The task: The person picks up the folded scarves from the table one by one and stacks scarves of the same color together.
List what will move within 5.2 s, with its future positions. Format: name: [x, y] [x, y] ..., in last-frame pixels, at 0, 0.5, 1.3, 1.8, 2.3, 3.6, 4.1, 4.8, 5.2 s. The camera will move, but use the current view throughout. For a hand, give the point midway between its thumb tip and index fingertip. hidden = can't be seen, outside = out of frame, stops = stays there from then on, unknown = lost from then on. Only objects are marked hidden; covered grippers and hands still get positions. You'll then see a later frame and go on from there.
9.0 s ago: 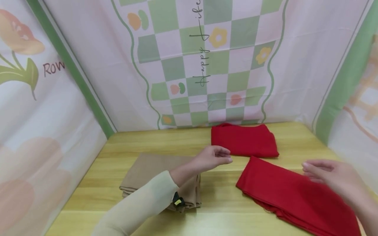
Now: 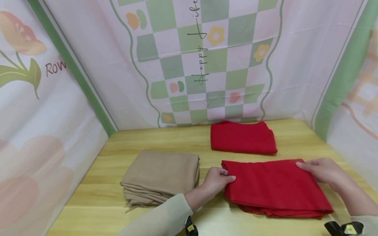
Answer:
left hand: [241, 177] [238, 177] [241, 179] [240, 177] [238, 175] [229, 133] [229, 130] [223, 135] [223, 136]

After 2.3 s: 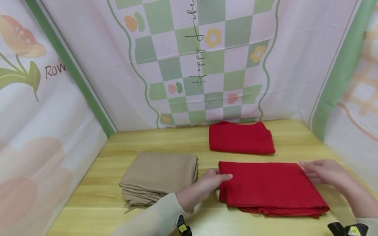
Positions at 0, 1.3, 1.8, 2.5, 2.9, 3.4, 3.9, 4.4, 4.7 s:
left hand: [236, 175] [227, 134] [227, 131] [221, 135] [221, 137] [223, 137] stops
right hand: [312, 164] [299, 134] [287, 129] [279, 135] [278, 137] stops

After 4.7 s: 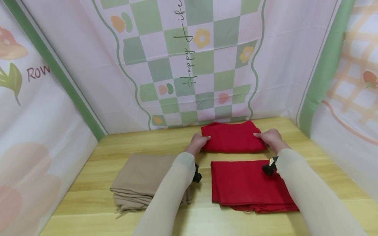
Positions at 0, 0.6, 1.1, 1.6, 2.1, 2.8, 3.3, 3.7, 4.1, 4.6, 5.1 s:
folded red scarf: [232, 137] [232, 137] [232, 137] [234, 137] [235, 137] [238, 135] [240, 134] [243, 135] [246, 136] [252, 140] [257, 146]
left hand: [216, 138] [217, 139] [216, 134] [218, 132] [220, 130] [223, 131] [223, 130] [224, 131] [225, 132] [228, 138] [231, 146]
right hand: [265, 136] [265, 135] [264, 133] [262, 133] [261, 129] [262, 124] [264, 122] [267, 121] [272, 121] [280, 124] [287, 130]

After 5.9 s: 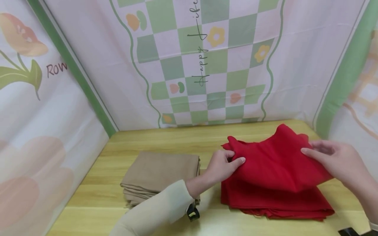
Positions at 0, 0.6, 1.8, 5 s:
folded red scarf: [276, 163] [276, 171] [275, 178] [273, 183]
left hand: [244, 162] [243, 170] [242, 178] [242, 187]
right hand: [312, 149] [311, 159] [313, 167] [319, 177]

